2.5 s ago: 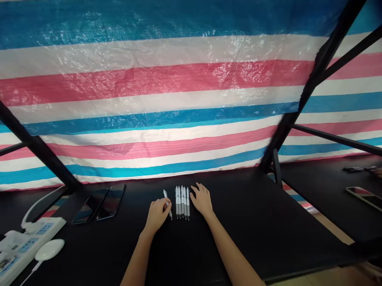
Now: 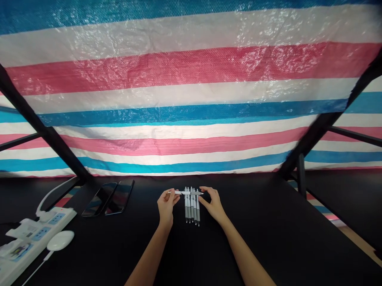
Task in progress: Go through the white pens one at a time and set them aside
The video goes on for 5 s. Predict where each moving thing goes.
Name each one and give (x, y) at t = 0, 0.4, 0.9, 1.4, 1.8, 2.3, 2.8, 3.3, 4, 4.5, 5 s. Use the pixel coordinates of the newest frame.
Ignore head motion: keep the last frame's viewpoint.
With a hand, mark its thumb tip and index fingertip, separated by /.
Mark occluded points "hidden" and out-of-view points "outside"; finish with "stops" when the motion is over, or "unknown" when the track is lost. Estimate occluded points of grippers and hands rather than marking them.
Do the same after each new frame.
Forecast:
white pen with grey grip: (186, 193) (186, 193) (186, 195) (188, 193) (186, 197) (175, 192) (177, 193) (185, 194) (187, 195) stops
left hand: (175, 188)/(175, 190) (175, 189)/(175, 189) (176, 189)/(176, 191) (181, 191)/(180, 189) (177, 190)/(172, 203) (165, 188)/(161, 199) (167, 188)/(162, 200) (170, 189)/(165, 201) (177, 189)/(172, 202) stops
right hand: (200, 194)/(199, 189) (200, 195)/(199, 189) (199, 197)/(196, 198) (202, 194)/(199, 194) (201, 194)/(198, 194) (208, 191)/(205, 190) (207, 191)/(204, 191) (205, 193)/(201, 193) stops

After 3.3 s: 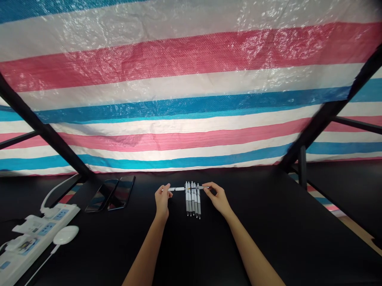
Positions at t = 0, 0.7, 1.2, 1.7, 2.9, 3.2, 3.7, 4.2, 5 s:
left hand: (170, 183)/(166, 195) (178, 184)/(173, 196) (178, 184)/(174, 195) (180, 184)/(175, 195) (179, 184)/(179, 191) (180, 184)/(179, 191) (181, 183)/(179, 191) (180, 184)/(179, 191) (180, 184)/(177, 187)
right hand: (205, 187)/(202, 186) (201, 189)/(198, 189) (202, 189)/(199, 188) (203, 188)/(199, 187) (204, 188)/(203, 189) (203, 188)/(202, 189) (203, 187)/(203, 198) (203, 187)/(204, 196) (198, 192)/(202, 204)

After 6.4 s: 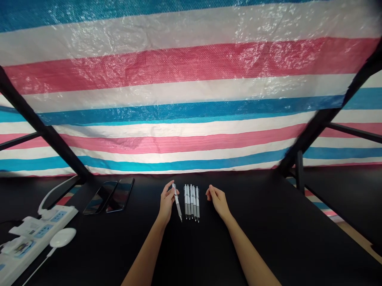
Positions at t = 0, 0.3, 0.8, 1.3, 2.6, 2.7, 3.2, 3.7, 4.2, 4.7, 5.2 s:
white pen with grey grip: (178, 203) (179, 204) (173, 201) (166, 192) stops
white pen with grey grip: (198, 203) (198, 203) (198, 203) (198, 203) (201, 189) (197, 194) (197, 195) (196, 198) (194, 194) (193, 194) (190, 193)
left hand: (175, 186)/(175, 180) (177, 187)/(177, 182) (174, 185)/(168, 179) (170, 189)/(168, 186) (183, 193)/(184, 183) (186, 195)/(186, 183) (185, 195)/(188, 190) (184, 194)/(183, 203) (180, 193)/(181, 196) (177, 192)/(180, 193) (177, 191)/(179, 192)
right hand: (210, 185)/(207, 197) (209, 185)/(207, 197) (208, 185)/(206, 197) (203, 189)/(204, 200) (203, 193)/(201, 189) (200, 195)/(196, 193) (201, 193)/(198, 198) (200, 196)/(200, 202) (205, 189)/(206, 201) (206, 188)/(207, 203) (204, 190)/(203, 201)

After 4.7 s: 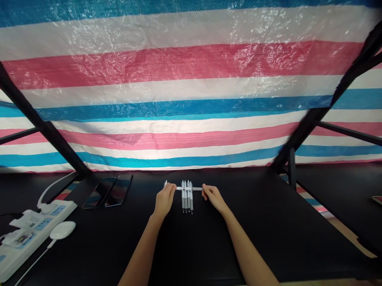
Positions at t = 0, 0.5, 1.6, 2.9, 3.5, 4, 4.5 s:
white pen with grey grip: (190, 188) (188, 188) (187, 188) (183, 184) (187, 187) stops
left hand: (175, 186)/(177, 188) (175, 185)/(177, 187) (173, 185)/(175, 187) (168, 183)/(171, 183) (174, 186)/(176, 186) stops
right hand: (203, 183)/(204, 197) (201, 185)/(200, 196) (198, 190)/(197, 190) (206, 184)/(204, 183) (201, 187)/(199, 186) stops

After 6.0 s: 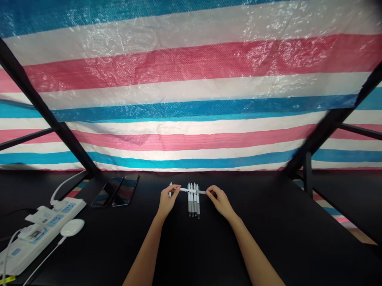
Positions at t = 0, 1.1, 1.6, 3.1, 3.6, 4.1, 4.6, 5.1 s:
white pen with grey grip: (193, 191) (192, 191) (192, 191) (181, 202) (180, 200) (181, 201) (172, 197) (165, 187)
left hand: (179, 187)/(181, 187) (179, 186)/(181, 186) (180, 187)/(180, 187) (183, 187)/(180, 178) (182, 186)/(179, 177) (183, 187)/(178, 176) (176, 182)/(173, 177) (170, 185)/(165, 178)
right hand: (207, 190)/(207, 194) (205, 192)/(205, 197) (205, 191)/(207, 201) (214, 183)/(211, 192) (223, 180)/(219, 188) stops

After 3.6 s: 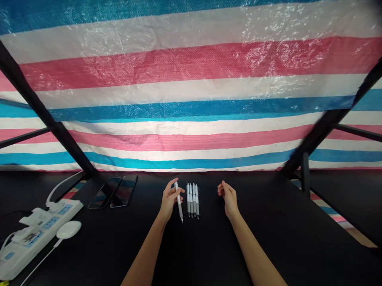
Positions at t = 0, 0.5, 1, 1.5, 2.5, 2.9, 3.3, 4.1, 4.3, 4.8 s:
white pen with grey grip: (179, 201) (180, 201) (171, 197) (164, 188) (168, 196) (168, 196) hidden hidden hidden hidden
white pen with grey grip: (188, 200) (188, 200) (188, 200) (188, 200) (188, 199) (186, 199) (185, 190) (189, 193) stops
left hand: (181, 187)/(178, 178) (182, 188)/(177, 177) (175, 183)/(172, 178) (169, 185)/(164, 178) (189, 198)/(192, 194) (188, 198)/(190, 200) (186, 189)/(181, 181) (180, 185)/(178, 178) (179, 184)/(179, 182) (177, 183)/(176, 182)
right hand: (222, 180)/(218, 188) (223, 180)/(219, 188) (224, 180)/(221, 188) (224, 180)/(221, 188) (224, 180)/(221, 188) (223, 180)/(220, 189) (206, 189)/(205, 194) (198, 196)/(198, 205) (197, 196)/(196, 202) (202, 192)/(202, 199)

